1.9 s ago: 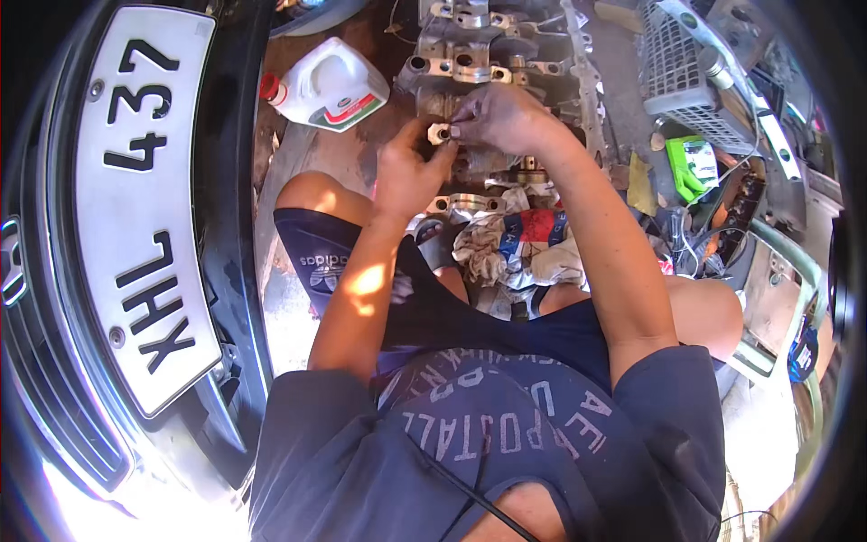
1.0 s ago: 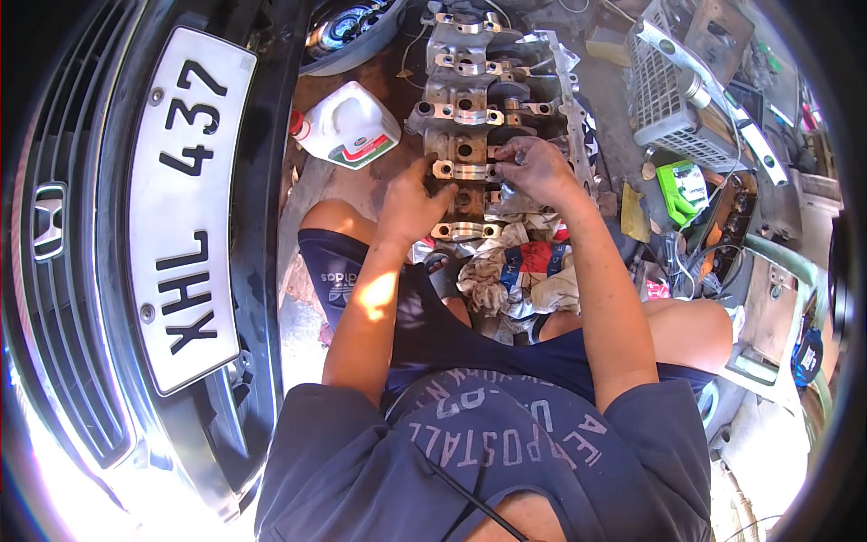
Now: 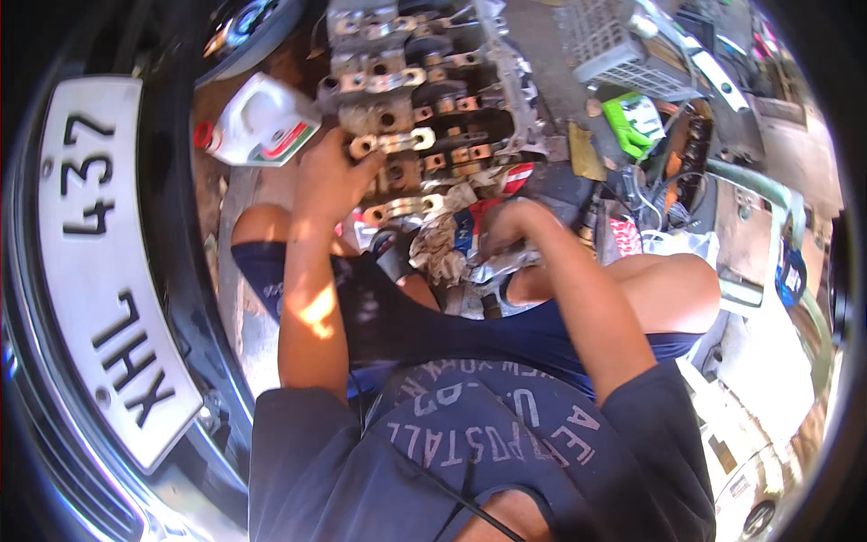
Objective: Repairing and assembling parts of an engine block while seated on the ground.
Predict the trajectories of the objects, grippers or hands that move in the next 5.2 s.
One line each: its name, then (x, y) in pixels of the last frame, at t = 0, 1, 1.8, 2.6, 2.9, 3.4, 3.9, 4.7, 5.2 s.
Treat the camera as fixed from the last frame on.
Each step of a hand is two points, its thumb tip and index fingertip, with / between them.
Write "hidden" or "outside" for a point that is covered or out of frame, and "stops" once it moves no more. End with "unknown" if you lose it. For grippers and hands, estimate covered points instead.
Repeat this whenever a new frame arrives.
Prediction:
slim metal hand tool: hidden hidden hidden hidden hidden hidden hidden (521, 166) (440, 128)
white rag with red and blue patch: (461, 241) (490, 243) (488, 240) (453, 236) stops
left hand: (383, 154)/(357, 140) (379, 162)/(360, 148) (392, 166)/(383, 134) (350, 160)/(345, 143) (355, 174)/(342, 146) (363, 168)/(346, 141) (371, 164)/(355, 140) (382, 159)/(372, 128) (389, 158)/(385, 124)
right hand: (483, 265)/(495, 252) (398, 265)/(391, 260) (439, 231)/(448, 195) (646, 233)/(648, 229) (564, 177)/(563, 172) (555, 177)/(553, 171) (638, 220)/(635, 211) (562, 164)/(549, 138) (420, 137)/(421, 129)

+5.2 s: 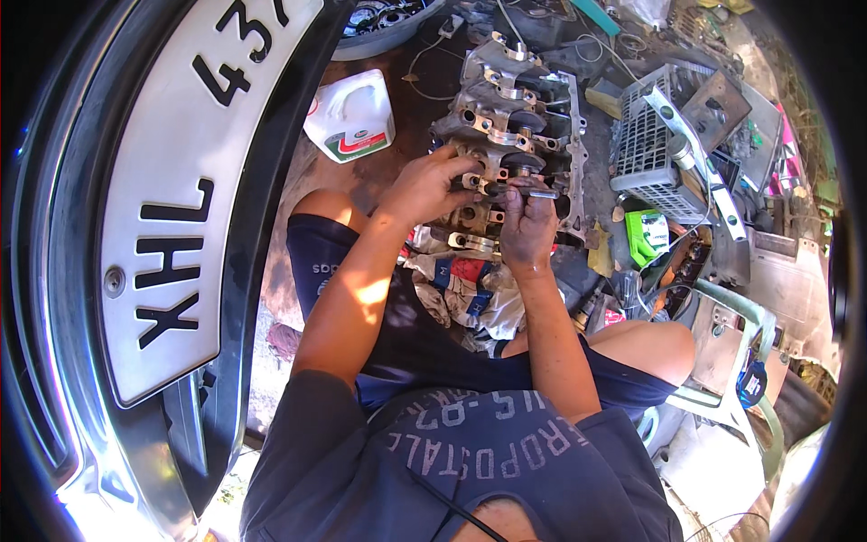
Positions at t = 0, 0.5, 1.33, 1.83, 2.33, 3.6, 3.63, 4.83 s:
slim metal hand tool: (526, 191) (529, 185) (539, 173) (529, 193) (529, 188) (737, 295) (729, 293) hidden
left hand: (468, 198)/(478, 169) (465, 196)/(476, 164) (469, 196)/(476, 166) (467, 195)/(477, 163) (465, 194)/(477, 165) (476, 188)/(468, 177) (476, 188)/(468, 176) (508, 322)/(509, 317)
right hand: (507, 191)/(510, 185) (510, 184)/(508, 180) (519, 168)/(518, 163) (515, 188)/(509, 184) (509, 186)/(506, 183) (750, 283)/(740, 287) (732, 286)/(724, 291) (619, 295)/(622, 295)

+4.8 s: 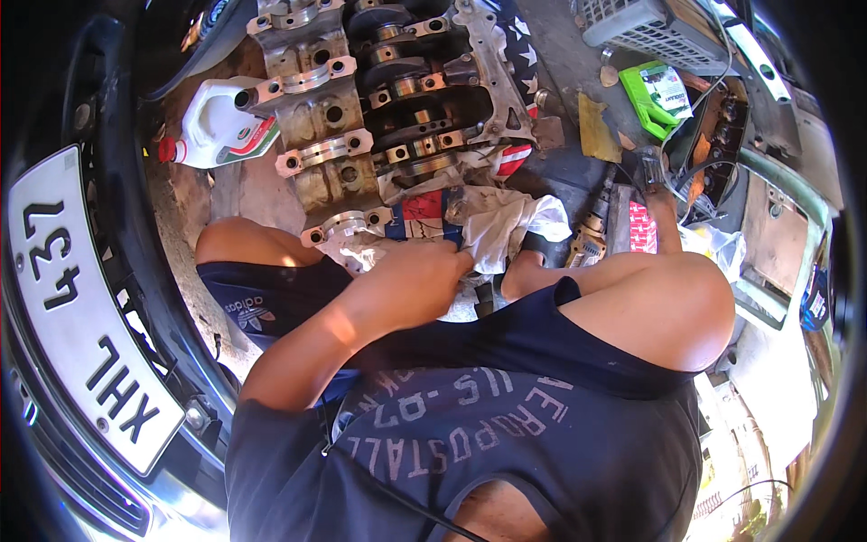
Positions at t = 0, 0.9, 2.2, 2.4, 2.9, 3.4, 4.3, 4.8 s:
clear plastic bag: hidden (445, 183) (464, 226) (457, 227) (453, 247) (459, 283) (517, 300) (488, 273)
left hand: (452, 284)/(458, 274) (452, 211)/(448, 200) (483, 242)/(485, 218) (477, 232)/(476, 212) (470, 236)/(475, 203) (452, 338)/(479, 236) (497, 267)/(500, 233) (497, 242)/(504, 206)
right hand: (639, 191)/(645, 187) (623, 132)/(623, 126) (470, 272)/(503, 221) (465, 269)/(493, 226) (483, 268)/(495, 264) (541, 259)/(539, 253) (516, 233)/(521, 224) (535, 180)/(528, 182)

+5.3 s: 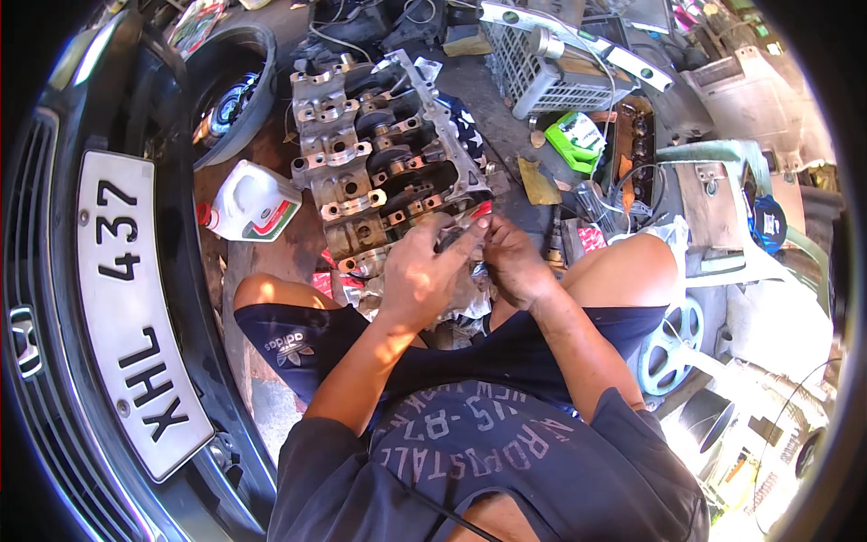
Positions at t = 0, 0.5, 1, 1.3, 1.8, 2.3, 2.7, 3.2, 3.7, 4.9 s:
clear plastic bag: (470, 257) (485, 246) (540, 84) (516, 125) (505, 122) stops
curved silver bearing shell: (451, 233) (415, 234) (286, 108) (311, 115) (326, 108) (332, 109) (339, 126) (305, 108) (317, 102) (328, 113)
curved silver bearing shell: (454, 230) (421, 228) (288, 110) (314, 116) (329, 110) (337, 109) (335, 111) (376, 105) (365, 115) (385, 89)
left hand: (462, 253)/(483, 223) (411, 234)/(404, 220) (273, 110)/(274, 95) (305, 116)/(305, 100) (316, 108)/(311, 92) (327, 124)/(325, 104) (327, 123)/(329, 106) (300, 108)/(296, 93) (304, 107)/(296, 102) (322, 121)/(313, 108)
right hand: (470, 242)/(461, 225) (492, 240)/(482, 235) (545, 88)/(534, 85) (512, 128)/(507, 123) (335, 120)/(331, 105) (344, 110)/(341, 98) (342, 116)/(342, 110) (358, 99)/(362, 94) (350, 125)/(342, 110) (361, 98)/(358, 91)

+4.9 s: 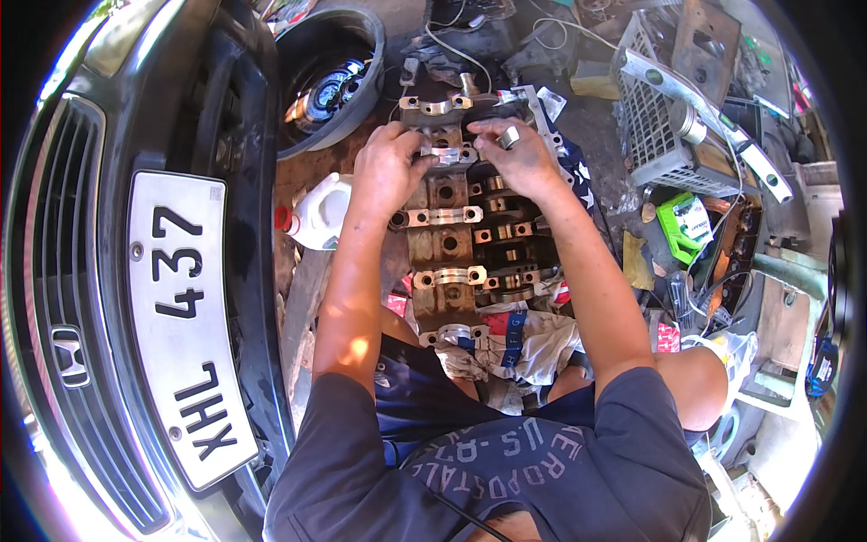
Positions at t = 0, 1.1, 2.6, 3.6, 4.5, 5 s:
curved silver bearing shell: (508, 137) (475, 159) hidden hidden hidden (495, 118)
right hand: (479, 142)/(476, 130) (455, 165)/(458, 146) (450, 139)/(456, 149) (431, 143)/(433, 137) (423, 141)/(426, 138) (465, 132)/(459, 129)

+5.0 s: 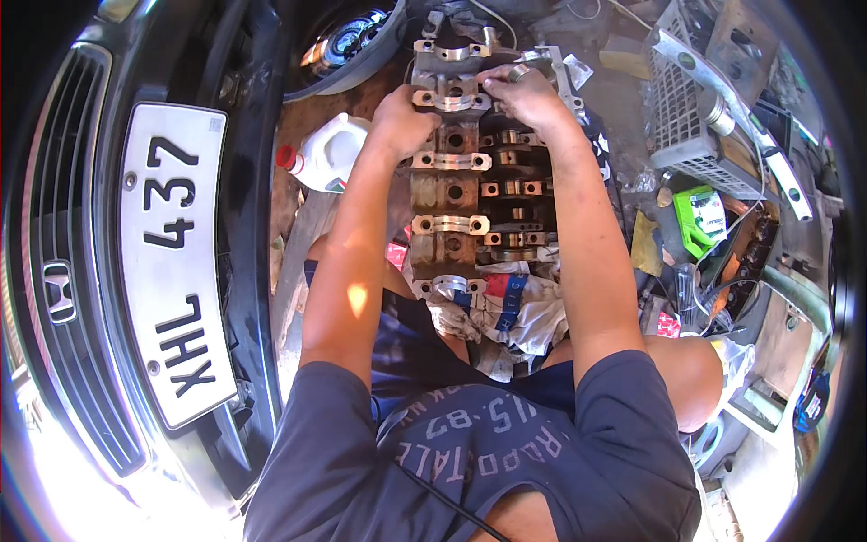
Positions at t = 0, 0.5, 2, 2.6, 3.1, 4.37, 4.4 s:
curved silver bearing shell: (516, 73) (493, 84) hidden hidden hidden hidden hidden
left hand: (435, 118)/(422, 98) (433, 118)/(424, 92) (432, 117)/(434, 88) (438, 115)/(443, 96) (442, 110)/(443, 96) (438, 103)/(419, 94) (436, 102)/(419, 94)
right hand: (482, 83)/(477, 80) (472, 107)/(468, 96) (462, 114)/(460, 96) (462, 113)/(458, 98) (461, 110)/(463, 98) (465, 101)/(464, 95) (466, 102)/(465, 95)

